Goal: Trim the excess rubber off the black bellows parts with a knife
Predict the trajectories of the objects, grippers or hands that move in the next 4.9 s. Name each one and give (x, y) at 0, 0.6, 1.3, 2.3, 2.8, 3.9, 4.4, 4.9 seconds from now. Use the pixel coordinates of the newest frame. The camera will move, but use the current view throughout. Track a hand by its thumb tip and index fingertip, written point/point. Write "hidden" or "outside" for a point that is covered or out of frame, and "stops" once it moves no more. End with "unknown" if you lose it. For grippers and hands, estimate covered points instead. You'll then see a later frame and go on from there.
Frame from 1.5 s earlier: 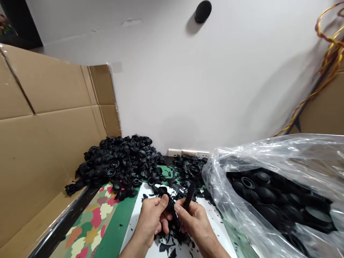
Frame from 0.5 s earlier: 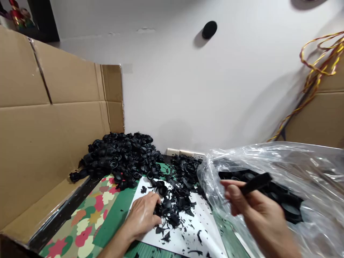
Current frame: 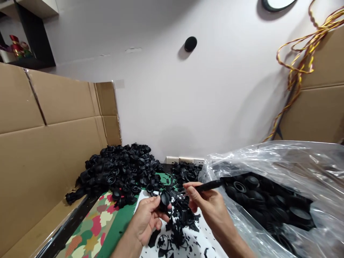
black-handled trimming knife: (204, 187) (202, 201) (206, 197) (207, 198) (185, 207) (190, 206) stops
black rubber bellows: (164, 201) (171, 201) (175, 212) (174, 204) (176, 210) (168, 205) (176, 202) (172, 215)
left hand: (165, 194)/(166, 204) (170, 199)/(170, 209) (176, 207)/(169, 221) (177, 211)/(174, 218) (176, 219)/(180, 222) (168, 202)/(167, 207) (166, 198)/(171, 209) (171, 204)/(172, 210)
right hand: (188, 187)/(184, 187) (183, 196)/(182, 199) (194, 192)/(193, 197) (191, 197)/(189, 205) (182, 211)/(187, 219) (179, 207)/(180, 208) (182, 201)/(184, 209) (177, 207)/(174, 209)

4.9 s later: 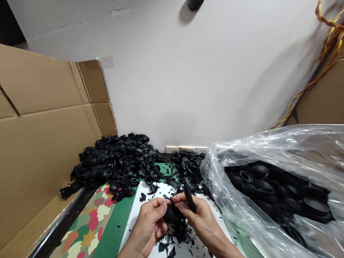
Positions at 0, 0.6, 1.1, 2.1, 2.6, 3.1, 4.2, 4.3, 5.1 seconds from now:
black-handled trimming knife: (190, 199) (184, 204) (200, 184) (188, 202) (191, 194) (206, 189) (206, 193) (205, 193) (191, 202)
black rubber bellows: (170, 211) (174, 217) (176, 233) (171, 207) (172, 207) (157, 201) (159, 203) (159, 203) (162, 206)
left hand: (169, 200)/(170, 204) (176, 207)/(173, 212) (183, 232)/(179, 229) (172, 207)/(172, 196) (168, 202)/(171, 197) (157, 200)/(157, 191) (158, 202)/(158, 191) (158, 202)/(158, 191) (162, 203)/(163, 198)
right hand: (175, 203)/(172, 204) (180, 202)/(179, 213) (196, 183)/(195, 192) (170, 204)/(177, 216) (179, 193)/(180, 206) (196, 185)/(195, 195) (197, 188)/(199, 197) (198, 190)/(198, 192) (182, 199)/(181, 203)

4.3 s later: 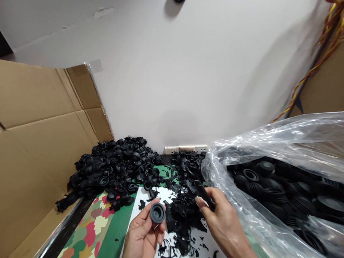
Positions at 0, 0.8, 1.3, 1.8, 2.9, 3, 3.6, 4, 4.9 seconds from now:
black-handled trimming knife: (207, 199) (192, 211) (187, 213) (183, 209) (186, 210) (187, 210) (184, 214) (185, 219) (184, 215)
black rubber bellows: (157, 214) (161, 217) (172, 220) (169, 222) (174, 227) stops
left hand: (156, 212)/(156, 200) (160, 213)/(161, 207) (170, 217)/(168, 211) (167, 215)/(161, 216) (169, 224)/(170, 239) (169, 224)/(170, 238) (171, 229)/(172, 242) stops
right hand: (199, 195)/(199, 198) (181, 208)/(181, 212) (179, 219)/(181, 223) (170, 214)/(177, 230) (172, 216)/(183, 232) (171, 216)/(182, 232) (170, 219)/(179, 235) (171, 225)/(178, 237) (169, 221)/(176, 232)

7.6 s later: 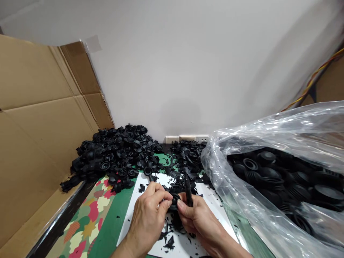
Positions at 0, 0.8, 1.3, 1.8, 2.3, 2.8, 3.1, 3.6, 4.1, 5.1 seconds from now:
black-handled trimming knife: (189, 193) (184, 200) (186, 193) (187, 191) (185, 195) (187, 195) (186, 194) (188, 191) (186, 195) (190, 189)
black rubber bellows: (175, 201) (176, 212) (174, 204) (175, 202) (174, 204) (174, 205) (174, 204) (174, 204) (174, 204) (176, 194)
left hand: (166, 198)/(174, 202) (173, 204)/(172, 216) (164, 202)/(170, 212) (165, 199)/(172, 203) (168, 201)/(170, 207) (166, 201)/(169, 202) (169, 201)/(169, 203) (168, 199)/(172, 202) (163, 201)/(171, 210) (157, 191)/(157, 189)
right hand: (173, 196)/(180, 205) (169, 208)/(179, 213) (174, 199)/(184, 210) (175, 196)/(183, 208) (172, 200)/(178, 207) (174, 200)/(179, 207) (173, 200)/(180, 207) (175, 197)/(179, 206) (171, 199)/(179, 206) (175, 191)/(182, 202)

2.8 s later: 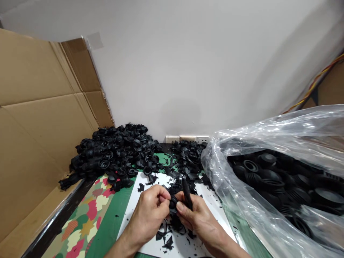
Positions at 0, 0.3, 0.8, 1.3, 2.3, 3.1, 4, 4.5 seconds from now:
black-handled trimming knife: (187, 195) (186, 194) (188, 192) (186, 195) (190, 189) (204, 178) (206, 181) (202, 183)
black rubber bellows: (173, 205) (173, 204) (174, 204) (173, 204) (176, 195) (169, 196) (167, 196) (166, 197)
left hand: (165, 201)/(169, 202) (169, 201)/(169, 203) (167, 199)/(172, 202) (163, 201)/(170, 210) (156, 191)/(157, 188) (166, 191)/(165, 190) (164, 193)/(164, 192) (163, 194)/(162, 191)
right hand: (174, 201)/(179, 207) (173, 200)/(180, 208) (174, 197)/(178, 206) (170, 199)/(178, 206) (175, 191)/(181, 202) (192, 178)/(185, 181) (190, 180)/(186, 187) (185, 182)/(186, 197)

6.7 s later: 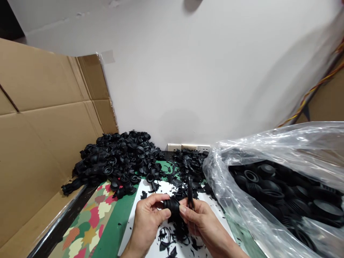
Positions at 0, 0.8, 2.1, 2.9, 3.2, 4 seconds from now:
black-handled trimming knife: (190, 196) (190, 195) (193, 195) (193, 195) (191, 195) (204, 200)
left hand: (171, 212)/(171, 198) (173, 209)/(170, 196) (172, 211)/(179, 197) (174, 211)/(174, 198) (171, 211)/(172, 201) (169, 211)/(169, 209)
right hand: (177, 203)/(182, 214) (178, 201)/(182, 211) (179, 202)/(185, 214) (180, 200)/(188, 214) (178, 200)/(185, 215) (184, 201)/(181, 196)

